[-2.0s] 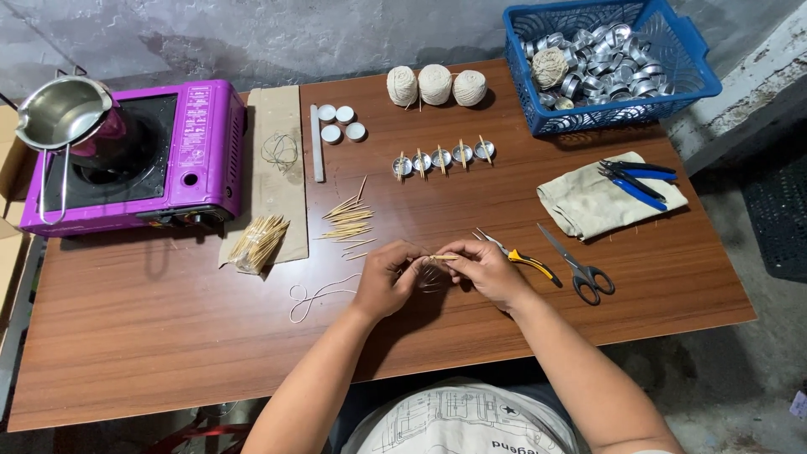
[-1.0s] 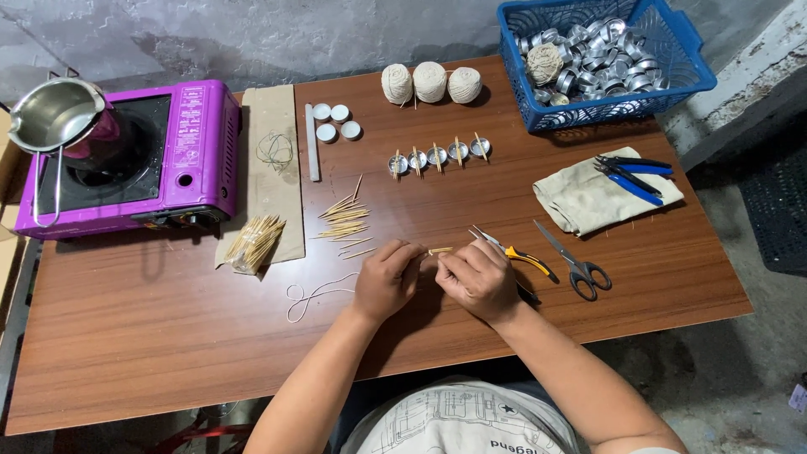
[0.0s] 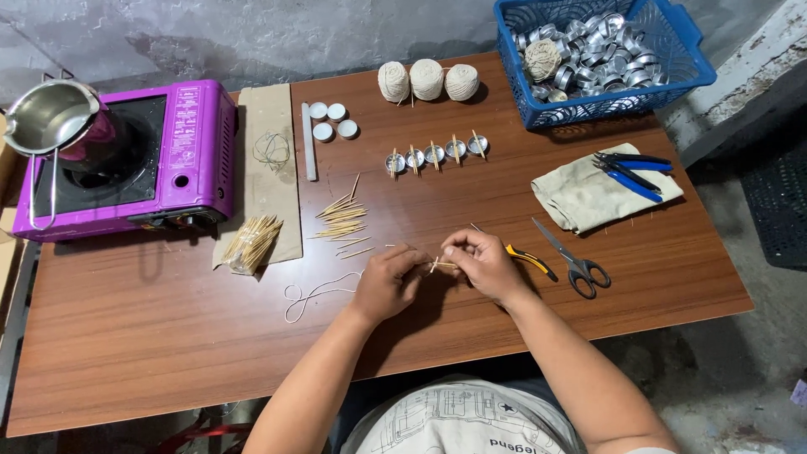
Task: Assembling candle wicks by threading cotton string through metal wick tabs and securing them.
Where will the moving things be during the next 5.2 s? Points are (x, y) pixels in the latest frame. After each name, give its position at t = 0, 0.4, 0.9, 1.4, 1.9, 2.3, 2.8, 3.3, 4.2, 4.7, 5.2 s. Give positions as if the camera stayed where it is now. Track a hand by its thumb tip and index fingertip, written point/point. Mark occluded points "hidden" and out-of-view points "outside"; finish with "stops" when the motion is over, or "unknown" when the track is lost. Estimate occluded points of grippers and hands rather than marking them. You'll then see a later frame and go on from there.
pair of wooden toothpicks: (440, 264) (431, 256) (438, 260) (433, 247) (438, 248) (431, 245) (428, 245) (436, 256) (436, 259) (437, 265) (436, 267)
small coil of thin wire: hidden hidden hidden hidden hidden (426, 288) (427, 280) (435, 293) (443, 299) (441, 295) (436, 296)
short white cotton wick: (434, 265) (427, 259) (428, 263) (423, 252) (428, 254) (424, 250) (417, 250) (421, 259) (422, 264) stops
left hand: (427, 266)/(431, 263) (424, 258)/(427, 258) (427, 261)/(430, 259) (420, 250)/(425, 249) (423, 254)/(425, 250) (421, 251)/(421, 249) (416, 249)/(417, 251) (424, 258)/(425, 261) (424, 260)/(424, 262) (425, 265)/(426, 267) (424, 271)/(425, 271)
right hand: (445, 250)/(441, 246) (436, 259)/(432, 251) (435, 260)/(437, 259) (422, 266)/(419, 258) (415, 275)/(425, 285) (424, 273)/(426, 276) (436, 266)/(428, 252) (430, 265)/(423, 252) (435, 263)/(428, 263) (434, 271)/(433, 266) (426, 275)/(419, 260)

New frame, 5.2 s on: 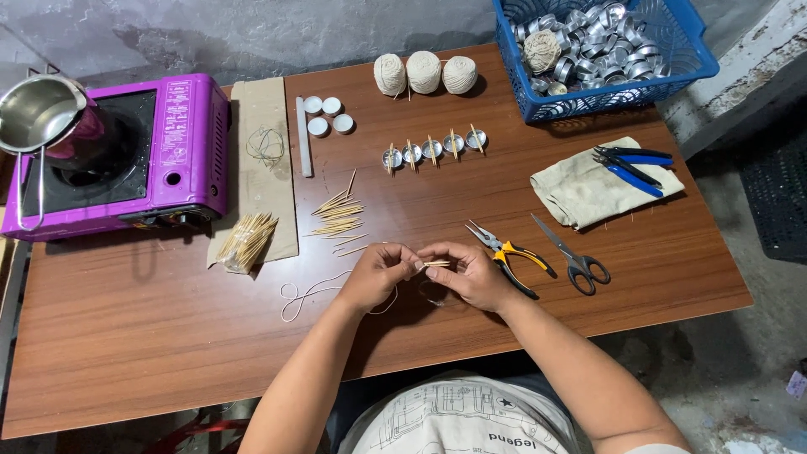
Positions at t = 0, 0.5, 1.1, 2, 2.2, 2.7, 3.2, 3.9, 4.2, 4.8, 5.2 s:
left hand: (421, 268)/(423, 268) (422, 275)/(422, 276) (422, 276)/(420, 279) (430, 276)/(427, 277) (428, 272)/(424, 275) (429, 269)/(428, 271) (434, 280)/(436, 268) (421, 270)/(422, 270) (420, 261)/(422, 264) (428, 262)/(426, 269) (429, 259)/(428, 267)
right hand: (424, 272)/(416, 257) (428, 277)/(425, 266) (427, 281)/(426, 268) (428, 283)/(430, 270) (431, 279)/(432, 267) (434, 273)/(435, 267) (432, 271)/(434, 267) (430, 264)/(433, 257) (434, 263)/(432, 252) (437, 259)/(434, 259) (436, 259)/(430, 253)

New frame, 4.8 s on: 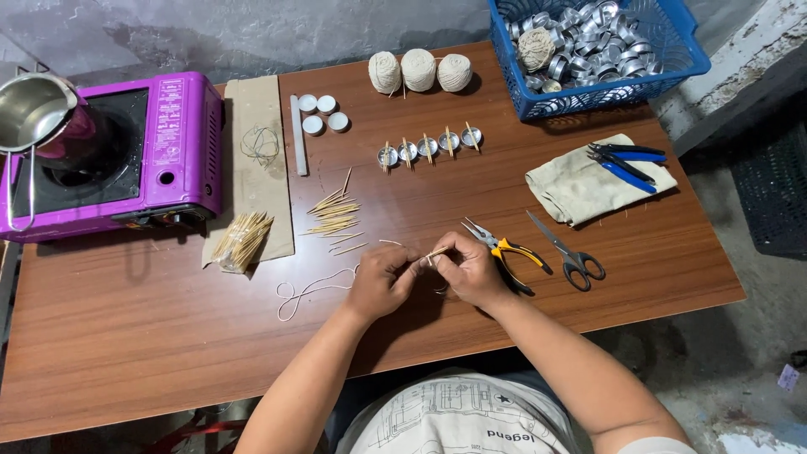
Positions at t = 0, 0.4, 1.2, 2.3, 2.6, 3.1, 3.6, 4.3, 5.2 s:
grey-handled scissors: (567, 255) (567, 255) (567, 255) (567, 255) (562, 251) (569, 259) (472, 329) (448, 307) (569, 255)
pair of wooden toothpicks: (434, 253) (433, 252) (438, 261) (417, 245) (420, 247) (415, 244) (419, 248) (421, 248) (408, 239)
small coil of thin wire: (439, 282) (436, 280) hidden (431, 276) (436, 279) (431, 276) (433, 275) hidden (450, 258)
left hand: (425, 260)/(423, 267) (425, 257)/(425, 265) (433, 271)/(432, 266) (416, 256)/(416, 250) (418, 257)/(417, 250) (411, 253)/(413, 248) (413, 256)/(415, 251) (415, 256)/(417, 251) (406, 248)/(405, 240)
right hand: (433, 257)/(430, 257) (433, 257)/(426, 251) (440, 264)/(439, 266) (502, 241)/(499, 232) (567, 282)/(567, 257) (590, 279)/(582, 250) (479, 359)/(451, 341) (452, 326)/(435, 318) (569, 282)/(570, 265)

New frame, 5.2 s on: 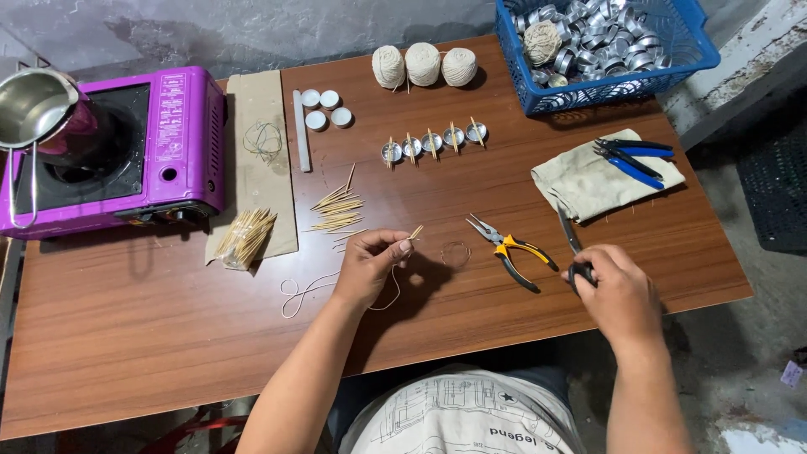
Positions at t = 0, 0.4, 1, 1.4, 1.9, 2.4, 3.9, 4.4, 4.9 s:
yellow and black needle-nose pliers: (506, 245) (506, 245) (514, 247) (478, 297) (478, 303) (478, 304) (435, 315) (441, 309) (447, 303)
pair of wooden toothpicks: (414, 235) (417, 237) (421, 241) (423, 264) (427, 281) (427, 286) (400, 282) (408, 267) (411, 264)
left hand: (412, 243)/(410, 236) (413, 248)/(413, 244) (417, 251)/(416, 244) (420, 270)/(422, 264) (423, 286)/(426, 279) (424, 292)/(428, 284) (408, 289)/(406, 285) (409, 273)/(411, 265) (412, 266)/(430, 240)
right hand: (575, 278)/(577, 261) (582, 278)/(578, 265) (513, 258)/(517, 231) (483, 300)/(488, 308) (485, 299)/(494, 314) (483, 304)/(493, 317) (448, 305)/(436, 322) (450, 298)/(446, 326) (455, 292)/(436, 297)

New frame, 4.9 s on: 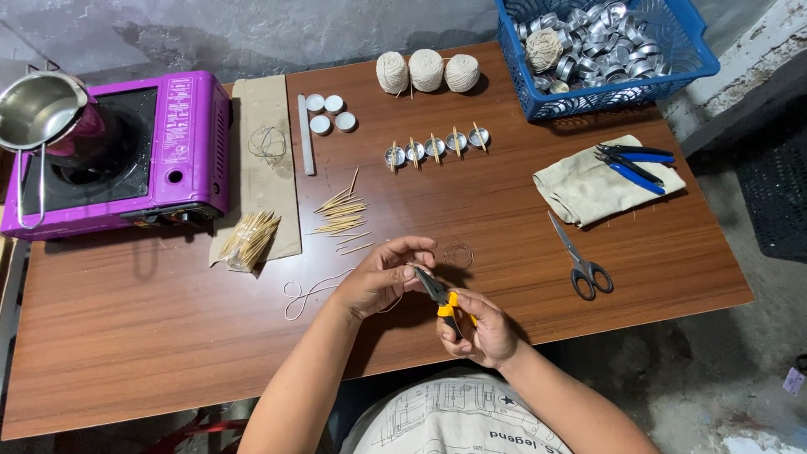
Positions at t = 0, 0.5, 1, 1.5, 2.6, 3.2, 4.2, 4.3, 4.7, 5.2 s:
yellow and black needle-nose pliers: (449, 305) (448, 303) (452, 298) (450, 298) (506, 243) stops
pair of wooden toothpicks: (414, 266) (417, 261) (421, 254) (417, 252) (395, 226) (396, 222) (400, 223) (403, 228) (435, 250) (440, 256)
short white cotton wick: hidden hidden (402, 294) (402, 294) (402, 294) (404, 291) (433, 289) (438, 285) (454, 248) (452, 254)
left hand: (415, 269)/(432, 243) (421, 270)/(420, 266) (425, 266)/(425, 259) (423, 263)/(422, 257) (399, 237)/(398, 229) (400, 234)/(396, 225) (399, 235)/(398, 227) (403, 238)/(403, 230) (433, 260)/(433, 252) (434, 264)/(436, 257)
right hand: (457, 294)/(438, 299) (457, 292)/(439, 297) (464, 288)/(449, 298) (462, 289)/(447, 301) (494, 258)/(515, 250) (415, 296)/(417, 295) (436, 278)/(436, 291) (442, 274)/(440, 293) (463, 233)/(455, 250) (458, 240)/(452, 256)

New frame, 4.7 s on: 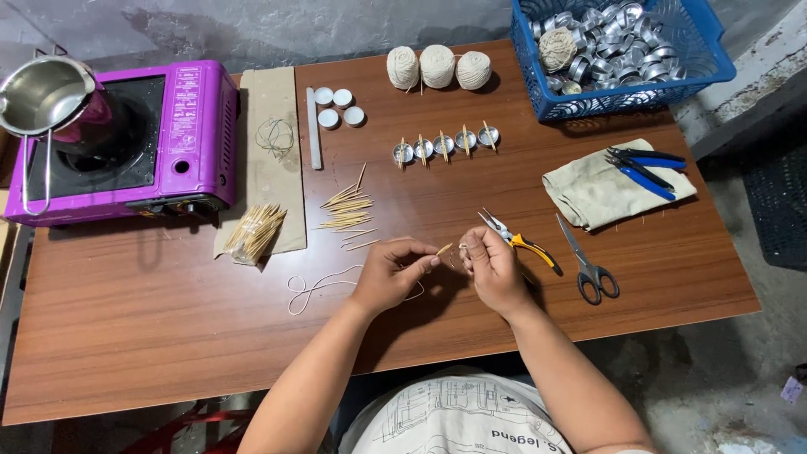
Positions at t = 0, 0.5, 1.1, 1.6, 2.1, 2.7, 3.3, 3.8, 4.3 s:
short white cotton wick: (463, 248) (460, 254) (460, 253) (452, 253) (447, 247) (454, 250) (450, 256) stops
right hand: (472, 233)/(463, 250) (467, 241)/(459, 256) (461, 246)/(458, 256) (459, 245)/(452, 255) (455, 252)/(457, 251) stops

